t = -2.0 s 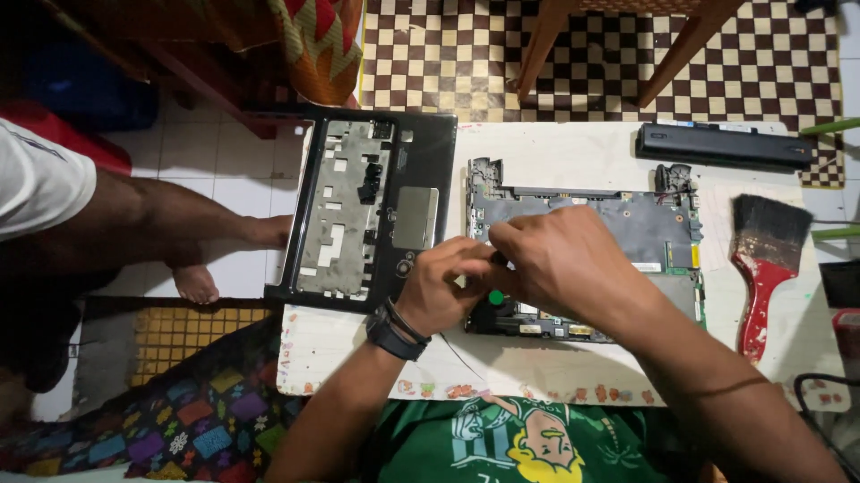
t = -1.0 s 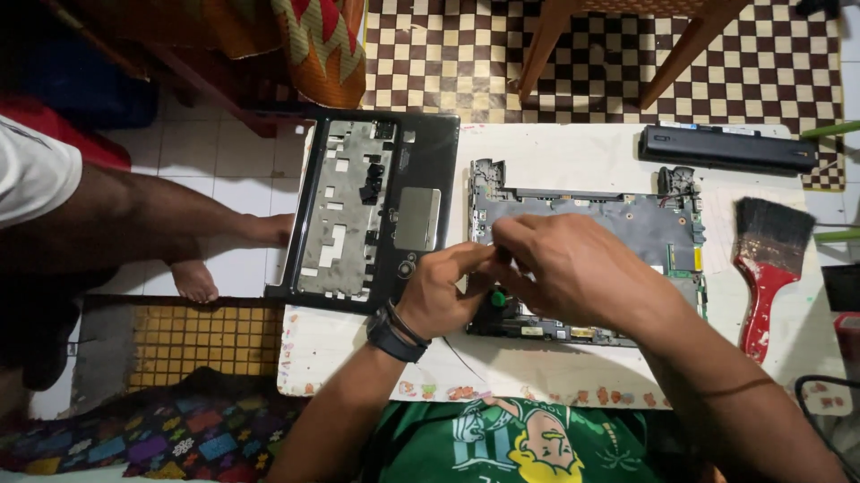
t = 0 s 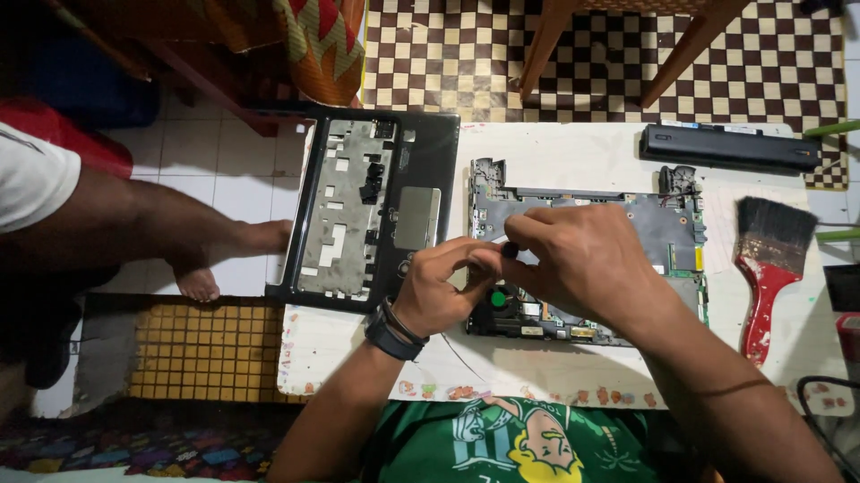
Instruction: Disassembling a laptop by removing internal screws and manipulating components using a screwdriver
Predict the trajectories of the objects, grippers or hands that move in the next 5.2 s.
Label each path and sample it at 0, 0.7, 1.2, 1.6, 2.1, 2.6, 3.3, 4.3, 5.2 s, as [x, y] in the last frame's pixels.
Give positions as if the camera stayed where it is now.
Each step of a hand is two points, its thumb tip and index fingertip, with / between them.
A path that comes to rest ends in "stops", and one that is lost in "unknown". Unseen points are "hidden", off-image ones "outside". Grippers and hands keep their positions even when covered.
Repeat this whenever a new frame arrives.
red-handled screwdriver: [509, 252] [508, 252] [497, 259] [501, 253] [496, 265] [504, 259] [496, 249] [505, 251] [502, 255]
left hand: [499, 269]/[508, 258] [497, 265]/[503, 255] [495, 272]/[500, 254] [484, 272]/[506, 242] [496, 273]/[506, 256] [498, 282]/[503, 258] [499, 269]/[502, 235] stops
right hand: [493, 261]/[520, 254] [498, 256]/[517, 253] [502, 273]/[499, 264] [509, 264]/[489, 235] [499, 278]/[507, 270] [500, 273]/[503, 265] [487, 291]/[505, 242] [497, 252]/[508, 260] [495, 283]/[483, 241]

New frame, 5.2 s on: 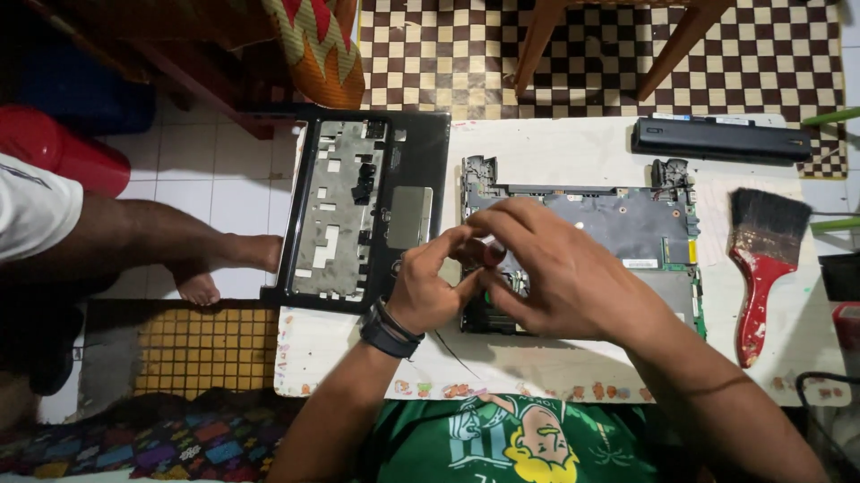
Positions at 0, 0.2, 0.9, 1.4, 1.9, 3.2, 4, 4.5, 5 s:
red-handled screwdriver: [492, 254] [489, 252] [495, 250] [549, 234] [592, 240] [749, 204] [742, 197] [777, 183] [819, 166]
left hand: [495, 270]/[487, 236] [496, 272]/[487, 227] [490, 270]/[487, 227] [497, 269]/[493, 258] [510, 274]/[503, 269] [531, 353]/[525, 289] stops
right hand: [485, 282]/[472, 240] [488, 267]/[479, 251] [498, 260]/[476, 237] [566, 235]/[558, 210] [631, 212]/[615, 193] [714, 193]/[717, 199] [741, 194]/[721, 183] [743, 198]/[713, 163] [819, 172]/[793, 147]

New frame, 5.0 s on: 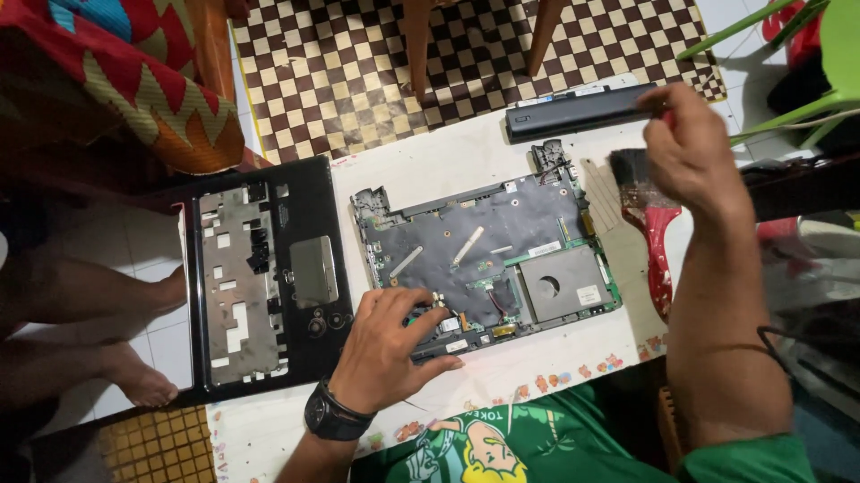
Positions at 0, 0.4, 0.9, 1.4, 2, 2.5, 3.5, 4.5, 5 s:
red-handled screwdriver: [658, 118] [633, 124] [637, 131] [501, 271] [487, 282] [454, 303] [451, 310] [440, 280] [410, 280]
left hand: [461, 363]/[443, 312] [462, 362]/[444, 314] [463, 369]/[443, 313] [440, 334]/[421, 307] [400, 317]/[397, 303] [393, 324]/[389, 308] [385, 316]/[383, 300] stops
right hand: [658, 125]/[634, 106] [632, 108]/[646, 108] [642, 114]/[655, 115] [515, 262]/[514, 249] [501, 276]/[508, 263] [474, 298]/[483, 289] [474, 311]/[468, 305] [421, 287]/[429, 268] [398, 290]/[404, 270]

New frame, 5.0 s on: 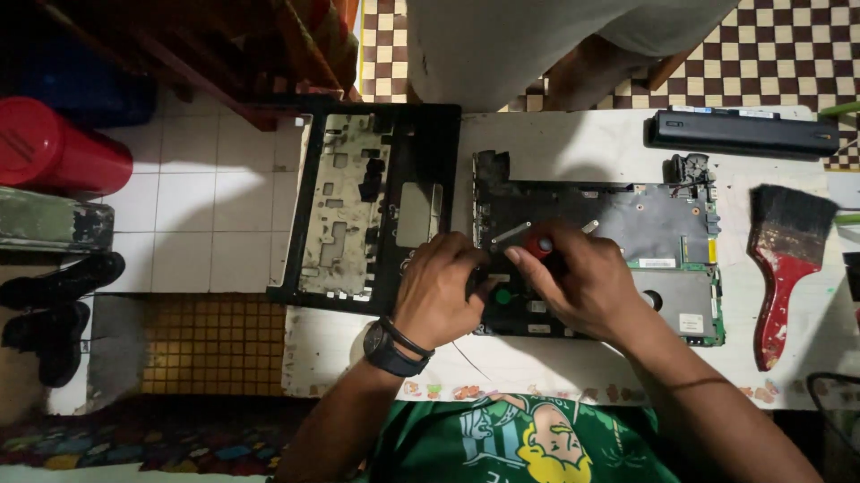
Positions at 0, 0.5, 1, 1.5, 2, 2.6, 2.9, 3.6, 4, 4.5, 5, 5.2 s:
red-handled screwdriver: [532, 251] [526, 249] [516, 250] [505, 262] [506, 258] [505, 255] [512, 261] [516, 262] [515, 267] [515, 272] stops
left hand: [484, 283]/[485, 263] [491, 281]/[484, 265] [486, 287]/[482, 264] [497, 265]/[504, 261] [501, 267]/[504, 253] [509, 269]/[512, 249] [505, 267]/[519, 243] [509, 266]/[512, 264] [508, 273]/[511, 265] [510, 271]/[514, 270] [514, 282]/[507, 283] [500, 274]/[503, 283]
right hand: [518, 257]/[527, 239] [513, 255]/[525, 242] [501, 256]/[517, 249] [487, 267]/[495, 224] [486, 268]/[523, 264] [492, 271]/[517, 263] [496, 263]/[498, 248] [495, 274]/[528, 261] [498, 280]/[519, 269] [507, 279]/[522, 268] [501, 284]/[524, 275] [516, 283]/[524, 275]

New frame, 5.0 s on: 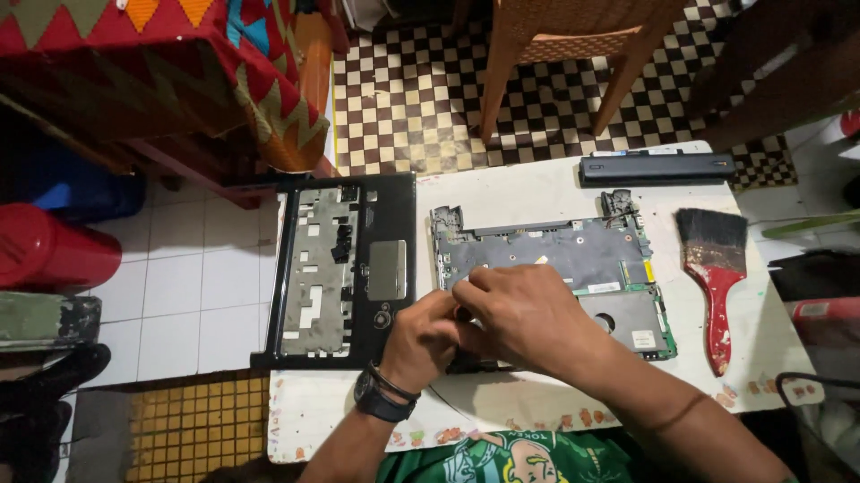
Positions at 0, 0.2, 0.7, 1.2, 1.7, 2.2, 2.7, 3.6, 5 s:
red-handled screwdriver: [464, 314] [463, 310] [463, 312] [466, 309] [463, 306] [460, 306] [464, 303] [465, 296] [457, 302]
left hand: [474, 320]/[469, 321] [463, 314]/[466, 321] [465, 318]/[471, 309] [468, 316]/[470, 302] [472, 319]/[464, 315] [462, 308]/[467, 306] [489, 343]/[466, 307] [469, 317]/[460, 306] [451, 313]/[460, 309]
right hand: [457, 321]/[474, 311] [469, 318]/[474, 311] [452, 325]/[471, 305] [450, 318]/[480, 307] [467, 327]/[471, 308] [459, 320]/[471, 305] [474, 313]/[471, 301] [465, 301]/[466, 294] [452, 317]/[461, 303]

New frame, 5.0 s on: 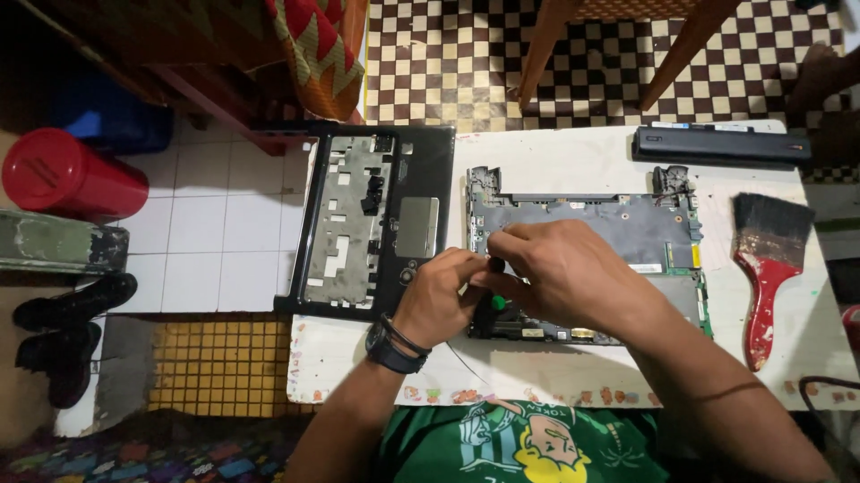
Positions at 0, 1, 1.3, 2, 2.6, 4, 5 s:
red-handled screwdriver: [496, 266] [504, 269] [501, 270] [491, 278] [491, 280] [504, 281] [511, 265]
left hand: [483, 278]/[493, 275] [492, 280]/[495, 283] [490, 281]/[496, 282] [486, 290]/[487, 289] [490, 287]/[491, 287] [484, 273]/[487, 283] [505, 307]/[475, 290]
right hand: [489, 281]/[500, 267] [497, 276]/[505, 268] [497, 281]/[507, 271] [502, 289]/[504, 278] [492, 290]/[498, 274] [505, 295]/[503, 278] [506, 274]/[514, 267]

